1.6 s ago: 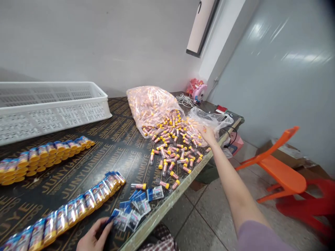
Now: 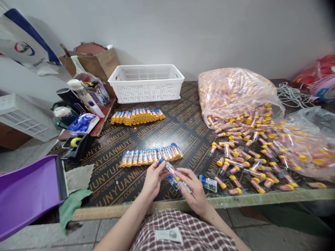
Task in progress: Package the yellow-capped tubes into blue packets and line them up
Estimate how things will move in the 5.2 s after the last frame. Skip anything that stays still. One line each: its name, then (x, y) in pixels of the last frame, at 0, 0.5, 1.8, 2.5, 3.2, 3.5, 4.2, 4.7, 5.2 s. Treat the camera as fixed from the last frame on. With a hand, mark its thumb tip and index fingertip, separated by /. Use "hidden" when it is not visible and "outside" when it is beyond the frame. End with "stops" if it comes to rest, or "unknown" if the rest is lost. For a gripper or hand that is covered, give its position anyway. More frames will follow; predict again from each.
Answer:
pink tube with yellow cap: (172, 172) (179, 181) (174, 150) hidden hidden hidden hidden hidden hidden
blue and clear packet: (167, 167) (178, 178) (173, 148) hidden hidden hidden hidden hidden hidden
pink tube with yellow cap: (220, 182) (220, 182) hidden (224, 178) (187, 168) (186, 167) (177, 172) (178, 177) (182, 183)
blue and clear packet: hidden hidden (174, 179) (173, 179) (172, 176) (169, 164) (173, 165) (176, 172) (181, 179)
left hand: (167, 162)/(166, 163) (181, 173)/(182, 176) (176, 145)/(169, 140) (170, 175)/(167, 176) (171, 173)/(170, 173) (166, 160)/(165, 164) (172, 162)/(170, 162) (179, 171)/(180, 170) (185, 179)/(185, 179)
right hand: (181, 183)/(174, 173) (185, 190)/(180, 164) (205, 168)/(205, 158) (221, 177)/(225, 182) (192, 174)/(189, 169) (193, 177)/(190, 169) (185, 180)/(179, 173) (185, 183)/(187, 163) (186, 193)/(183, 166)

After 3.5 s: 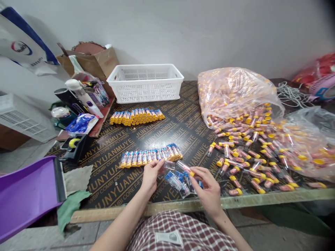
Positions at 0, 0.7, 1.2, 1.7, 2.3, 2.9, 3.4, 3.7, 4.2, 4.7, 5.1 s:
pink tube with yellow cap: (185, 168) (176, 173) (178, 179) (182, 184) (173, 168) hidden hidden hidden hidden hidden hidden
blue and clear packet: (169, 165) (172, 166) (176, 173) (181, 181) (172, 164) hidden hidden hidden hidden hidden hidden
pink tube with yellow cap: (210, 149) (210, 149) (210, 149) (210, 149) (210, 149) (207, 155) (193, 167) (195, 176) (184, 181) (175, 178) (182, 182)
blue and clear packet: hidden hidden hidden hidden hidden (172, 178) (173, 176) (173, 171) (171, 169) (168, 166) (180, 178)
left hand: (165, 160)/(164, 164) (172, 163)/(170, 163) (179, 172)/(179, 171) (185, 180)/(185, 180) (177, 163)/(175, 167) (172, 161)/(167, 165) (170, 176)/(167, 177) (174, 170)/(171, 169) (165, 161)/(165, 165) (172, 166)/(168, 160) (183, 176)/(183, 178)
right hand: (192, 177)/(190, 170) (185, 181)/(179, 174) (185, 184)/(186, 164) (186, 194)/(183, 167) (191, 170)/(193, 149) (205, 157)/(202, 154) (193, 168)/(192, 162) (199, 167)/(203, 153) (180, 181)/(193, 156) (181, 189)/(185, 163) (186, 191)/(185, 162)

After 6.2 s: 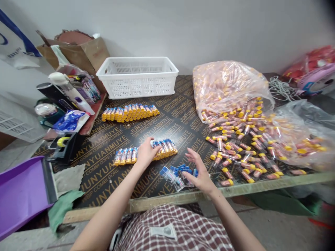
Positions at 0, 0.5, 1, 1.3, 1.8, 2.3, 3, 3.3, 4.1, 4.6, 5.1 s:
pink tube with yellow cap: (214, 155) (215, 154) (194, 156) (182, 161) (172, 168) (173, 176) (176, 178) (175, 178) hidden hidden hidden
blue and clear packet: (166, 173) (167, 172) (167, 168) (161, 160) (161, 162) (171, 171) (175, 175) (174, 174) hidden hidden hidden
pink tube with yellow cap: hidden hidden hidden hidden hidden hidden hidden hidden (204, 147) (202, 155) (200, 156)
pink tube with yellow cap: hidden hidden hidden hidden hidden hidden hidden hidden (205, 153) (200, 162) (199, 165)
left hand: (160, 145)/(154, 139) (164, 171)/(160, 171) (166, 168)/(160, 163) (161, 158)/(160, 160) (158, 155)/(159, 159) (177, 172)/(176, 168) (180, 177)/(179, 172) (181, 178)/(179, 173) (166, 165)/(160, 166) (163, 171)/(162, 171) (160, 170)/(164, 170)
right hand: (184, 171)/(188, 150) (214, 155)/(212, 151) (201, 159)/(198, 154) (190, 166)/(186, 160) (183, 172)/(176, 167) (179, 183)/(178, 158) (180, 186)/(179, 160) (178, 187)/(178, 160) (199, 151)/(201, 144) (197, 154)/(198, 151) (198, 153)/(195, 149)

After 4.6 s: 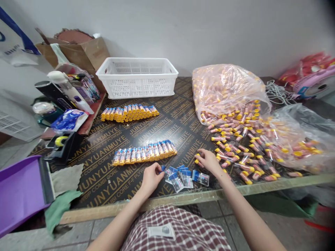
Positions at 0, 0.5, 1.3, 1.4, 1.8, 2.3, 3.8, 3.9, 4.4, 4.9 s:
pink tube with yellow cap: (202, 156) (199, 157) (178, 165) (177, 166) (168, 169) (172, 177) (170, 178) (157, 163) (147, 153) hidden
blue and clear packet: (167, 171) (163, 173) (160, 162) (158, 161) (158, 162) (170, 171) (169, 174) (156, 160) (146, 151) hidden
blue and clear packet: hidden hidden hidden hidden hidden hidden hidden (163, 174) (163, 174) (159, 169)
left hand: (162, 172)/(161, 172) (160, 171)/(163, 171) (155, 157)/(154, 159) (153, 156)/(153, 159) (155, 156)/(156, 159) (176, 176)/(177, 173) (171, 171)/(170, 174) (161, 161)/(157, 160) (157, 157)/(152, 160) (160, 170)/(156, 172)
right hand: (196, 155)/(197, 152) (198, 155)/(195, 151) (186, 175)/(183, 168) (185, 176)/(181, 169) (178, 179)/(172, 172) (178, 184)/(180, 159) (175, 188)/(178, 159) (177, 184)/(185, 155) (194, 163)/(196, 150) (195, 159)/(194, 152)

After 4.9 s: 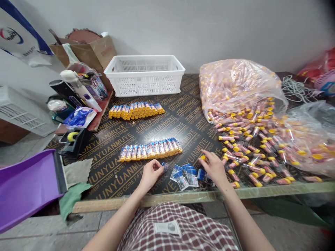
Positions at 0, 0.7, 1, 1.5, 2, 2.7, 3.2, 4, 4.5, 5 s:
pink tube with yellow cap: (205, 159) (183, 165) (175, 167) (179, 178) (180, 179) (178, 178) (147, 150) hidden hidden hidden
blue and clear packet: (164, 166) (165, 159) (166, 161) (177, 172) (179, 176) (177, 175) (146, 147) hidden hidden hidden
pink tube with yellow cap: hidden (225, 163) (225, 163) (225, 163) (225, 163) (225, 163) (225, 163) (226, 164) (201, 161) (183, 162)
blue and clear packet: hidden hidden hidden hidden hidden hidden (176, 174) (176, 173) (177, 172) (164, 159)
left hand: (165, 168)/(161, 169) (161, 154)/(161, 158) (164, 156)/(165, 158) (180, 172)/(181, 173) (183, 176)/(181, 176) (182, 176)/(180, 177) (149, 147)/(143, 149) (178, 176)/(176, 175) (177, 174)/(176, 176) (162, 157)/(161, 158)
right hand: (201, 158)/(200, 151) (191, 174)/(189, 166) (184, 178)/(181, 168) (183, 184)/(184, 159) (183, 189)/(181, 163) (181, 188)/(181, 162) (197, 170)/(201, 153) (228, 165)/(230, 157) (204, 162)/(204, 158) (190, 172)/(189, 165)

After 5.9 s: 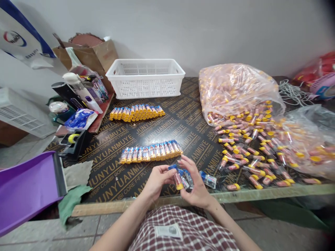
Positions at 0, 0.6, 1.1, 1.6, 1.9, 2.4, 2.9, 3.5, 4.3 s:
pink tube with yellow cap: (177, 180) (179, 183) (144, 153) hidden hidden hidden hidden hidden hidden
blue and clear packet: (175, 174) (177, 178) (143, 150) hidden hidden hidden hidden hidden hidden
pink tube with yellow cap: hidden hidden hidden (224, 161) (223, 161) (195, 163) (184, 165) (174, 173) (180, 182)
blue and clear packet: hidden hidden hidden (178, 175) (177, 175) (175, 169) (164, 161) (169, 166) (178, 178)
left hand: (178, 170)/(178, 172) (181, 176)/(179, 177) (147, 147)/(140, 146) (179, 177)/(173, 176) (175, 175)/(174, 178) (173, 169)/(167, 168) (160, 156)/(161, 160) (170, 162)/(168, 157) (182, 176)/(181, 176)
right hand: (183, 186)/(181, 162) (184, 193)/(178, 166) (190, 177)/(196, 155) (218, 162)/(223, 157) (219, 162)/(222, 151) (198, 167)/(197, 162) (191, 176)/(188, 168) (183, 180)/(176, 169) (184, 193)/(181, 164)

